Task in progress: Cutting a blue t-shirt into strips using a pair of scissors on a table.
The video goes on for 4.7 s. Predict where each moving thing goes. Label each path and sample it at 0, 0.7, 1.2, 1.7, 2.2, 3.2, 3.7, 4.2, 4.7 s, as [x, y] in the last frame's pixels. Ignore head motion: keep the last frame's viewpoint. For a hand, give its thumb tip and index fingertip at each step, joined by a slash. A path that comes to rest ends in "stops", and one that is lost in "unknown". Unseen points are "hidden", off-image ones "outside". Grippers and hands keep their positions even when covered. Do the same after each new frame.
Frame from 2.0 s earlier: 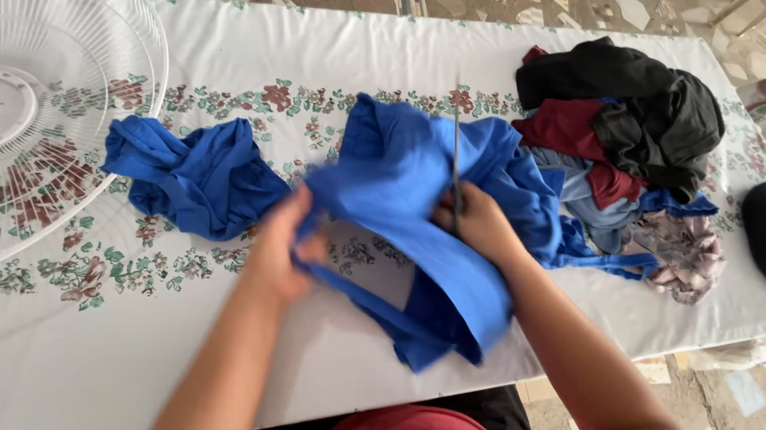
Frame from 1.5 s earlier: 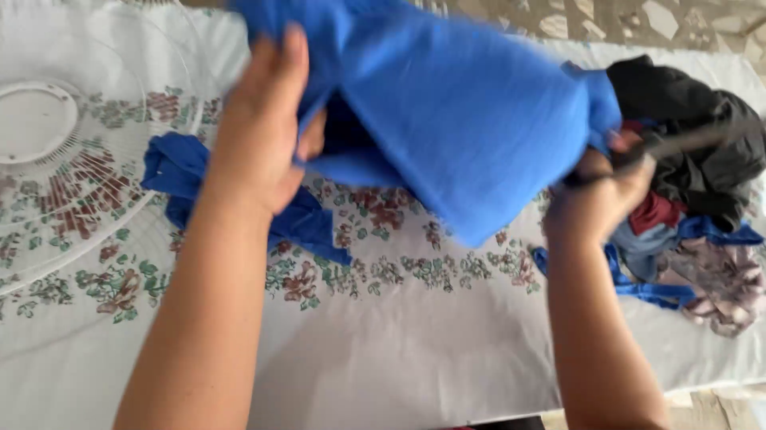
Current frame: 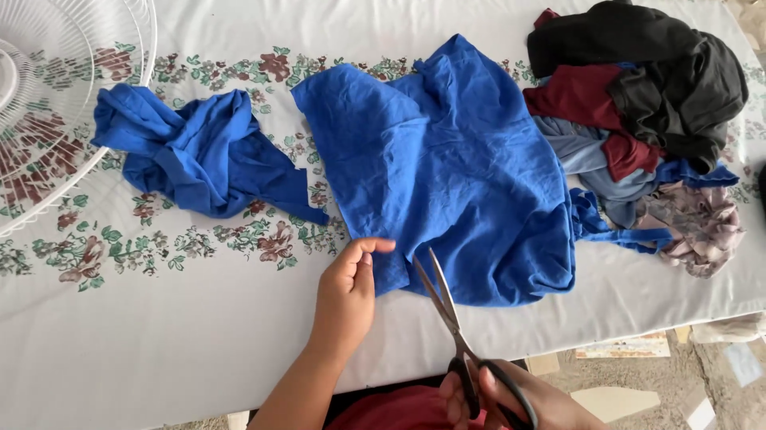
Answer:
blue t-shirt with yellow print: [443, 179] [466, 187] [478, 171] [466, 173] [460, 172] [446, 178] [454, 183] stops
black-handled scissors: [460, 340] [484, 341] [387, 128] [294, 116] [297, 113] [475, 317] [472, 331] [486, 339] [484, 352]
left hand: [368, 261]/[392, 249] [383, 273]/[364, 214] [384, 273]/[355, 212] [391, 297]/[369, 234] [374, 231]/[371, 197] [355, 267]/[364, 242] [375, 253]/[363, 256] [370, 247]/[365, 244] [356, 256]/[353, 253]
right hand: [491, 371]/[451, 387] [502, 373]/[499, 386] [376, 175]/[401, 167] [289, 152]/[324, 159] [293, 147]/[320, 160] [475, 361]/[452, 343] [483, 352]/[474, 379] [502, 359]/[493, 388] [511, 379]/[496, 378]

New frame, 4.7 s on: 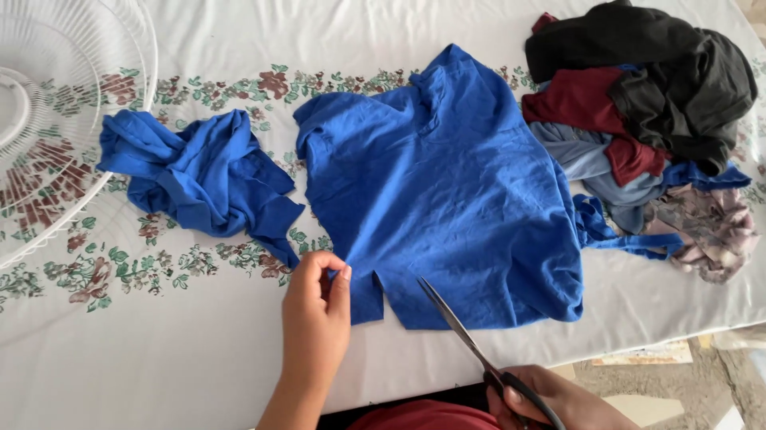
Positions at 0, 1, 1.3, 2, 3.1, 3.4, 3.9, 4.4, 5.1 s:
blue t-shirt with yellow print: [440, 195] [447, 194] [447, 196] [445, 198] [442, 200] [438, 197] [438, 201] [442, 201] [461, 204]
black-handled scissors: [485, 362] [457, 358] [447, 350] [434, 336] [428, 325] [428, 332] [426, 328] [428, 319] [435, 334]
left hand: [347, 275]/[343, 272] [391, 305]/[364, 233] [396, 311]/[347, 238] [396, 315]/[343, 234] [397, 332]/[339, 242] [386, 303]/[336, 243] [390, 316]/[338, 246] [396, 328]/[345, 253] [389, 261]/[329, 188]
right hand: [512, 390]/[499, 387] [491, 387]/[466, 414] [472, 374]/[445, 400] [450, 362]/[436, 390] [451, 348]/[431, 378] [445, 359]/[431, 382] [449, 358]/[421, 376] [452, 350]/[422, 372] [436, 362]/[437, 378]

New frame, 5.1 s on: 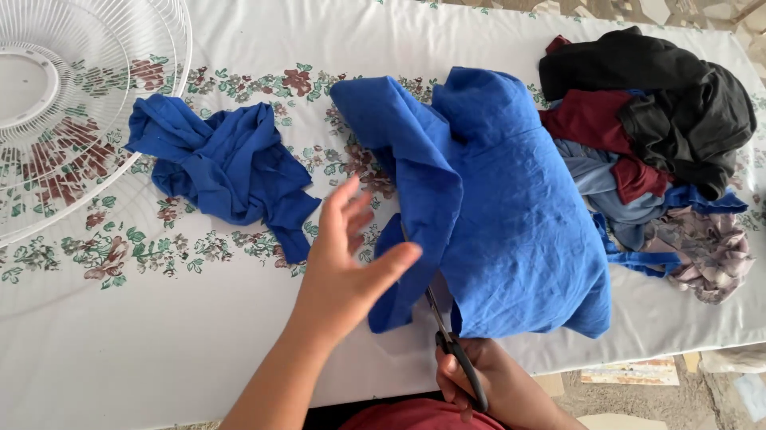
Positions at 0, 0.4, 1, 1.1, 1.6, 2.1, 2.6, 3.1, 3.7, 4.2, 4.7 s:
blue t-shirt with yellow print: [485, 203] [487, 204] [475, 204] [475, 203] [468, 205] [469, 207] [462, 207] [460, 207] [450, 207] stops
black-handled scissors: [443, 332] [433, 335] [440, 331] [439, 330] [449, 331] [458, 322] [460, 308] [451, 292] [436, 289] [430, 283] [428, 290]
left hand: [414, 250]/[356, 179] [422, 238]/[407, 224] [342, 220]/[351, 208] [355, 231]/[339, 210] [359, 254]/[374, 208] [397, 285]/[363, 196] [388, 298]/[364, 197] [382, 285]/[361, 195] [379, 293]/[355, 200] [376, 294]/[351, 201] [379, 254]/[349, 195]
right hand: [442, 359]/[442, 375] [429, 362]/[436, 373] [434, 360]/[438, 376] [435, 361]/[439, 375] [459, 364]/[465, 392] [489, 365]/[466, 381] [488, 338]/[464, 356] [466, 309]/[465, 345] [460, 307]/[444, 342] [441, 300]/[452, 339] [445, 312]/[444, 345]

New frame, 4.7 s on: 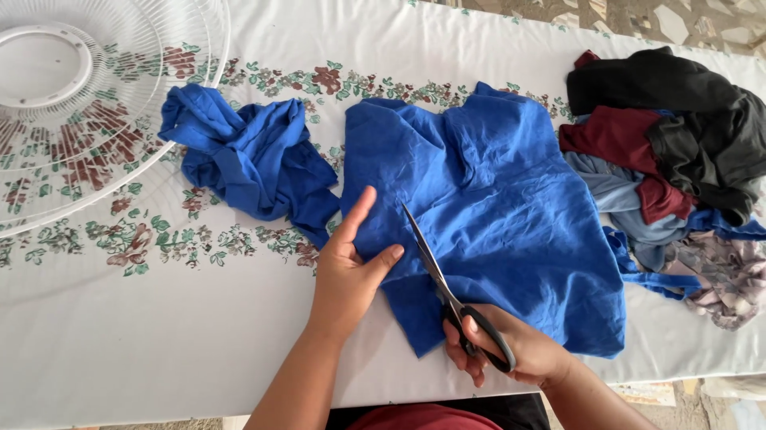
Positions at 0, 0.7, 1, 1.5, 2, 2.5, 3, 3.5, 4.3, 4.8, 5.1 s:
blue t-shirt with yellow print: [479, 215] [481, 215] [484, 215] [482, 215] [484, 220] [471, 219] [387, 51] [365, 69] [440, 14] [435, 158] [442, 158]
black-handled scissors: [446, 294] [441, 283] [435, 269] [437, 272] [446, 290] [513, 189] outside [412, 88] outside [538, 233] [567, 239]
left hand: [400, 255]/[373, 194] [407, 264]/[352, 188] [415, 274]/[352, 191] [404, 263]/[327, 191] [367, 255]/[377, 193] [355, 175]/[351, 156] outside outside outside [366, 253]/[351, 203] [378, 254]/[402, 237]
right hand: [465, 317]/[460, 349] [464, 296]/[450, 336] [453, 277]/[441, 316] [451, 289]/[455, 325] [457, 310]/[465, 339] [468, 226]/[506, 194] [534, 9]/outside [392, 115]/[399, 94] outside [531, 271]/[526, 255] [542, 293]/[511, 268]

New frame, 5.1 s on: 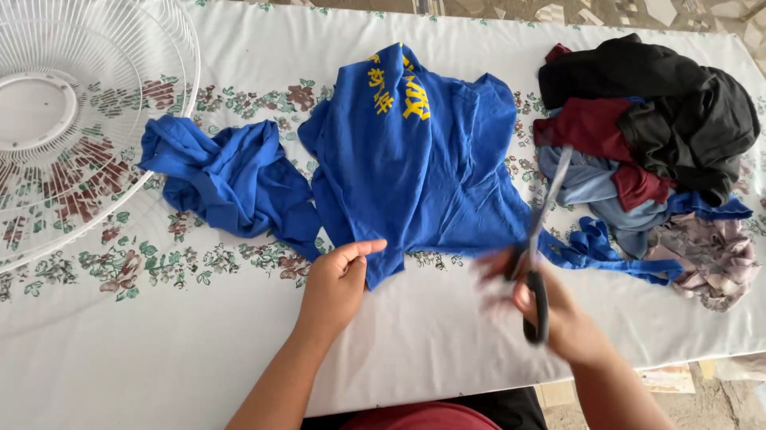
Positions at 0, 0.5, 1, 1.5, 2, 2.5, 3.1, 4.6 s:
blue t-shirt with yellow print: [413, 167] [416, 171] [420, 177] [415, 177] [416, 181] [417, 180] [415, 179] [417, 186]
black-handled scissors: [535, 235] [462, 328] [434, 312] [432, 315] [427, 303] [423, 300] [440, 319] [454, 333]
left hand: [359, 265]/[383, 247] [378, 251]/[381, 220] [383, 277]/[378, 226] [359, 264]/[351, 219] [362, 271]/[359, 227] [353, 268]/[348, 223] [338, 245]/[325, 223] [338, 222]/[381, 210]
right hand: [512, 290]/[488, 269] [497, 351]/[462, 375] [458, 334]/[434, 359] [448, 337]/[437, 363] [449, 320]/[431, 350] [439, 316]/[429, 347] [450, 341]/[453, 365] [477, 375]/[458, 380]

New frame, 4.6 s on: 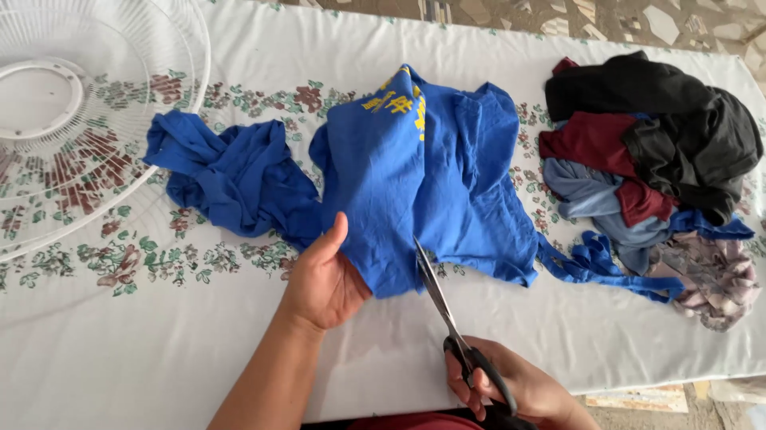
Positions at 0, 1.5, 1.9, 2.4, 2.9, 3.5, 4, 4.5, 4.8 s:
black-handled scissors: [455, 334] [445, 296] [445, 297] [442, 288] [443, 283] [427, 268] [428, 272] [429, 266] [435, 275]
left hand: [343, 218]/[387, 208] [376, 260]/[375, 220] [379, 264]/[377, 220] [381, 256]/[376, 222] [384, 260]/[380, 221] [396, 265]/[378, 217] [403, 276]/[387, 225] [409, 277]/[394, 224] [362, 221]/[374, 207]
right hand: [477, 377]/[456, 382] [461, 316]/[465, 340] [462, 322]/[460, 345] [457, 315]/[452, 324] [466, 316]/[456, 309] [455, 289]/[439, 298] [450, 292]/[433, 300] [446, 282]/[436, 295] [443, 303]/[443, 308]

